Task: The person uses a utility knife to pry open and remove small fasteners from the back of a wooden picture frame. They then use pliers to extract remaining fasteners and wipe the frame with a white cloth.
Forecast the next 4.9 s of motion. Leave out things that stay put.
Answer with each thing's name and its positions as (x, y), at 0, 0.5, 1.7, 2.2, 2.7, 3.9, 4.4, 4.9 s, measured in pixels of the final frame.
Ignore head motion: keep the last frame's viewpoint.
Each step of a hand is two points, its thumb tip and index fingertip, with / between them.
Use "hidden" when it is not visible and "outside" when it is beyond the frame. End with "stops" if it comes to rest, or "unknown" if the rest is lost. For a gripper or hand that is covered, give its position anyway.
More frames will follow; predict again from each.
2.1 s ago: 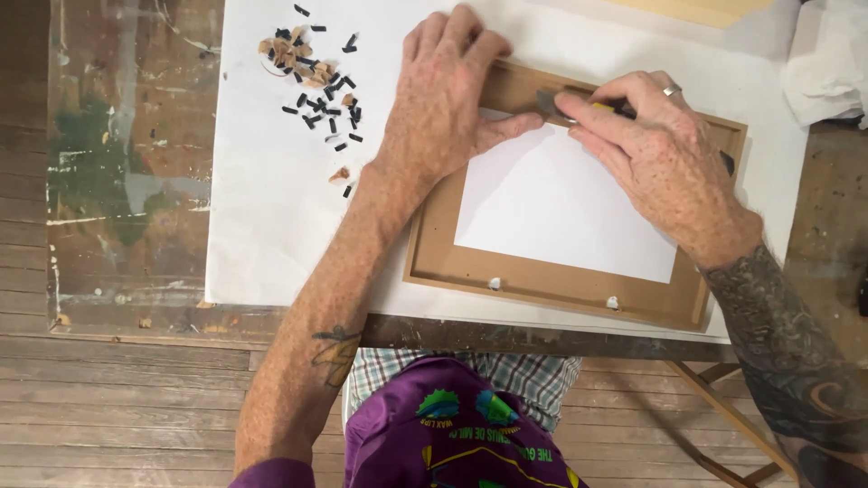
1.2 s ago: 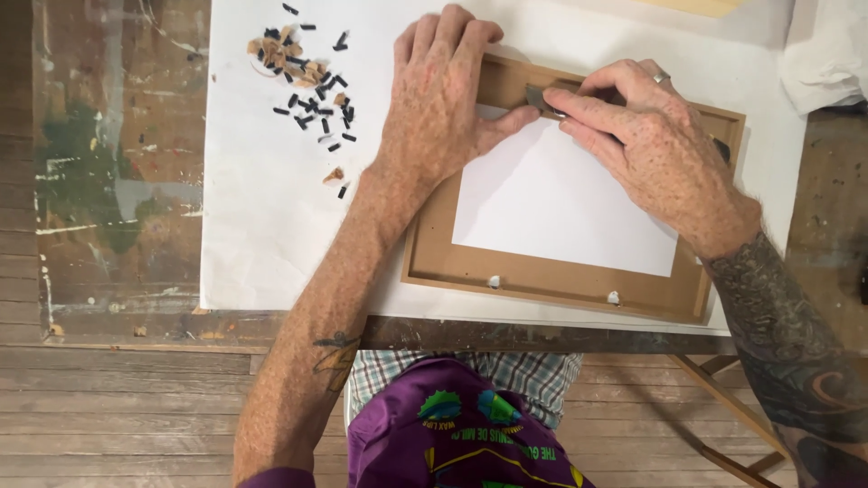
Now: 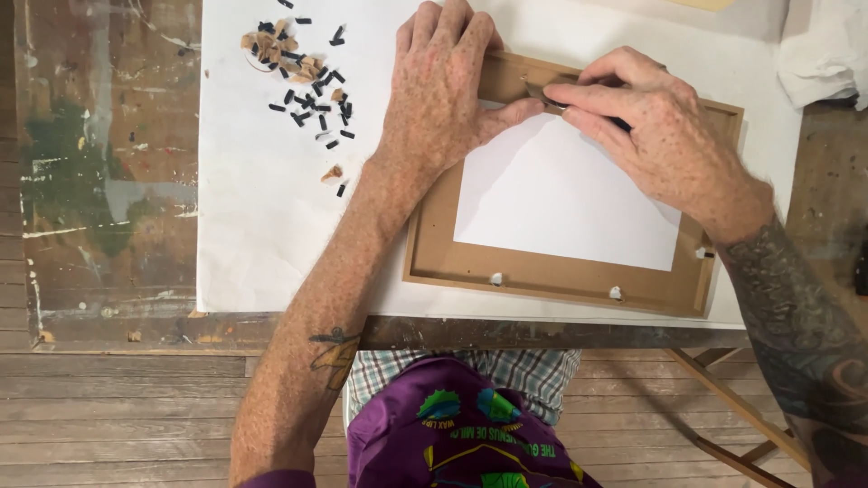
yellow and black utility knife: (613, 119) (608, 120) (776, 161) (779, 177) (768, 165) (750, 164) (758, 164) (816, 163)
left hand: (554, 104)/(487, 52) (555, 101)/(485, 57) (519, 55)/(506, 55) (644, 170)/(641, 112) (637, 157)/(619, 69) (678, 145)/(596, 88) (669, 139)/(591, 87) (642, 99)/(613, 97)
right hand: (573, 115)/(549, 86) (563, 120)/(548, 85) (771, 108)/(771, 66) (732, 168)/(739, 143) (702, 157)/(692, 129) (670, 138)/(671, 121) (685, 131)/(682, 124) (786, 139)/(794, 115)

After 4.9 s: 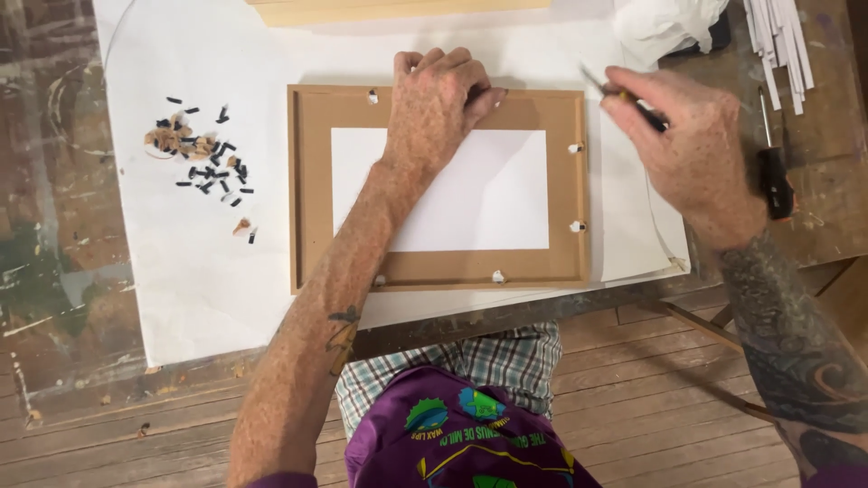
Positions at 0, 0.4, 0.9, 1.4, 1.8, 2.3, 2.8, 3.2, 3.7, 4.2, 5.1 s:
wooden picture frame: (439, 188) (439, 188) (442, 207) (452, 206) (443, 204) (434, 196) stops
yellow and black utility knife: (644, 111) (630, 103) (497, 110) (587, 241) (521, 116) (503, 81) (491, 93) (476, 78) (480, 78) (490, 82) (573, 73)
left hand: (501, 94)/(476, 98) (498, 376)/(502, 342) (457, 372)/(437, 290) (396, 258)/(352, 210) (408, 128)/(315, 53) (434, 118)/(387, 74) (407, 101)/(380, 87) (417, 86)/(356, 61) (418, 86)/(360, 61) (414, 88)/(358, 62) (393, 58)/(381, 63)
right hand: (610, 98)/(613, 76) (578, 101)/(565, 112) (467, 150)/(498, 138) (551, 274)/(562, 259) (498, 132)/(475, 92) (477, 85)/(459, 49) (469, 101)/(441, 67) (446, 95)/(416, 69) (439, 96)/(411, 70) (442, 73)/(410, 68) (540, 69)/(519, 40)

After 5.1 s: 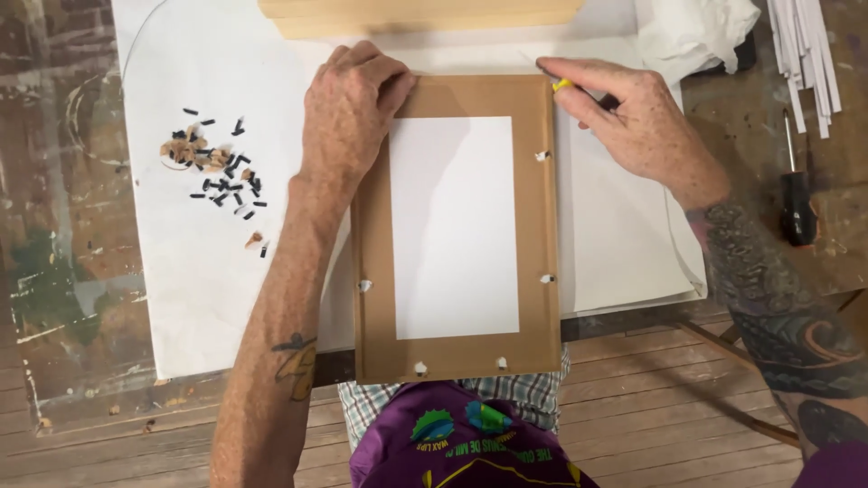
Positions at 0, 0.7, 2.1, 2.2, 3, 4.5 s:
yellow and black utility knife: (597, 99) (568, 121) (593, 116) (593, 116) (588, 130) (615, 122)
left hand: (411, 76)/(399, 81) (514, 113)/(448, 83) (516, 111)/(448, 85) (516, 112)/(449, 84) (508, 122)/(467, 87) (499, 93)/(494, 91)
right hand: (564, 94)/(542, 63) (535, 121)/(514, 100) (540, 113)/(514, 93) (546, 109)/(513, 91) (555, 130)/(534, 101) (590, 128)/(596, 95)

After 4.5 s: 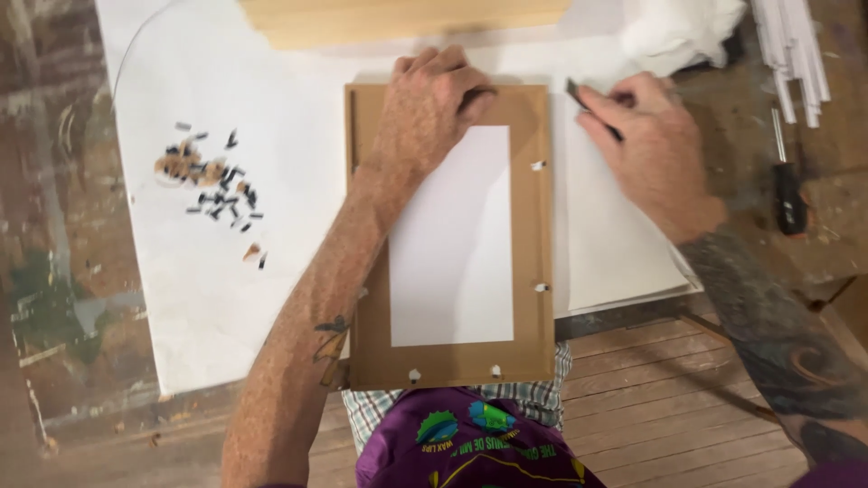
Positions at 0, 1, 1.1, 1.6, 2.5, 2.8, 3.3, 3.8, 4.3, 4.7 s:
yellow and black utility knife: (605, 119) (637, 164) stops
red and black pliers: hidden hidden hidden (499, 57) (422, 64) (429, 53) (448, 59) (469, 66) (428, 78) (491, 45)
left hand: (489, 95)/(484, 93) (426, 203)/(423, 176) (421, 194)/(416, 165) (429, 173)/(389, 116) (432, 165)/(385, 108) (433, 171)/(379, 107) (429, 169)/(381, 101) (406, 105)/(397, 88) (385, 109)/(394, 92) (388, 110)/(397, 100)

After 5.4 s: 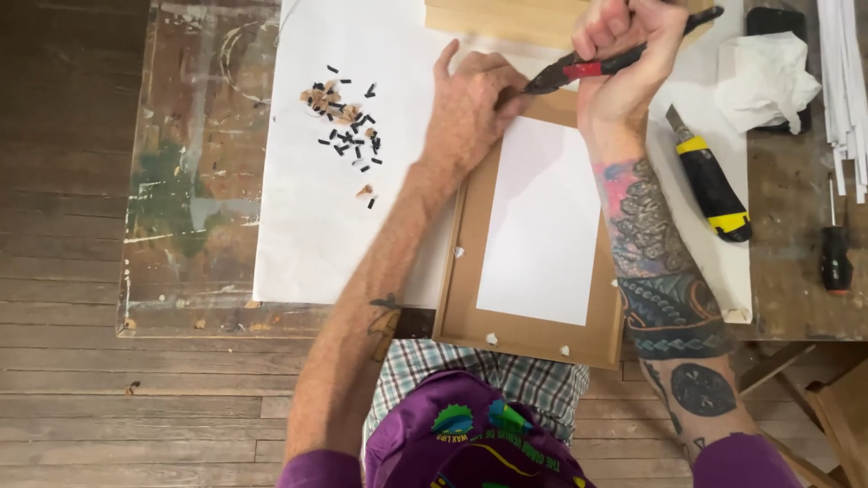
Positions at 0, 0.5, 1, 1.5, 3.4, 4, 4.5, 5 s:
wooden picture frame: (540, 220) (540, 220) (540, 220) (540, 220) (540, 220) (540, 220) (544, 232) (571, 207)
red and black pliers: (590, 66) (566, 69) (637, 28) hidden (590, 107) (564, 100) (664, 134) (760, 242)
left hand: (526, 104)/(523, 90) (430, 87)/(434, 47) (535, 126)/(519, 70) (420, 105)/(419, 96) (433, 141)/(441, 133) (488, 265)/(468, 247) (555, 446)/(487, 340) (492, 228)/(433, 172)
right hand: (648, 2)/(632, 35) (582, 22)/(588, 26) outside/(718, 4) unknown

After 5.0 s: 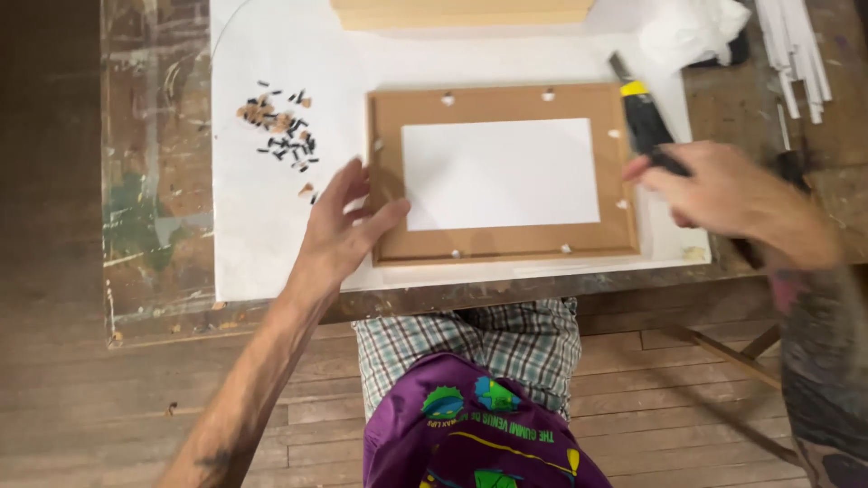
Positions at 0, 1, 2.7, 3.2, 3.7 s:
red and black pliers: (685, 176) (450, 65) hidden (528, 88) (610, 58)
small black metal tab: (448, 95) (448, 95) hidden (452, 132) hidden
left hand: (402, 200)/(358, 161) (466, 145)/(433, 85) (464, 147)/(436, 90) (446, 147)/(446, 117) (298, 133)/(294, 126)
right hand: (643, 174)/(626, 178) (480, 6)/(465, 11) unknown

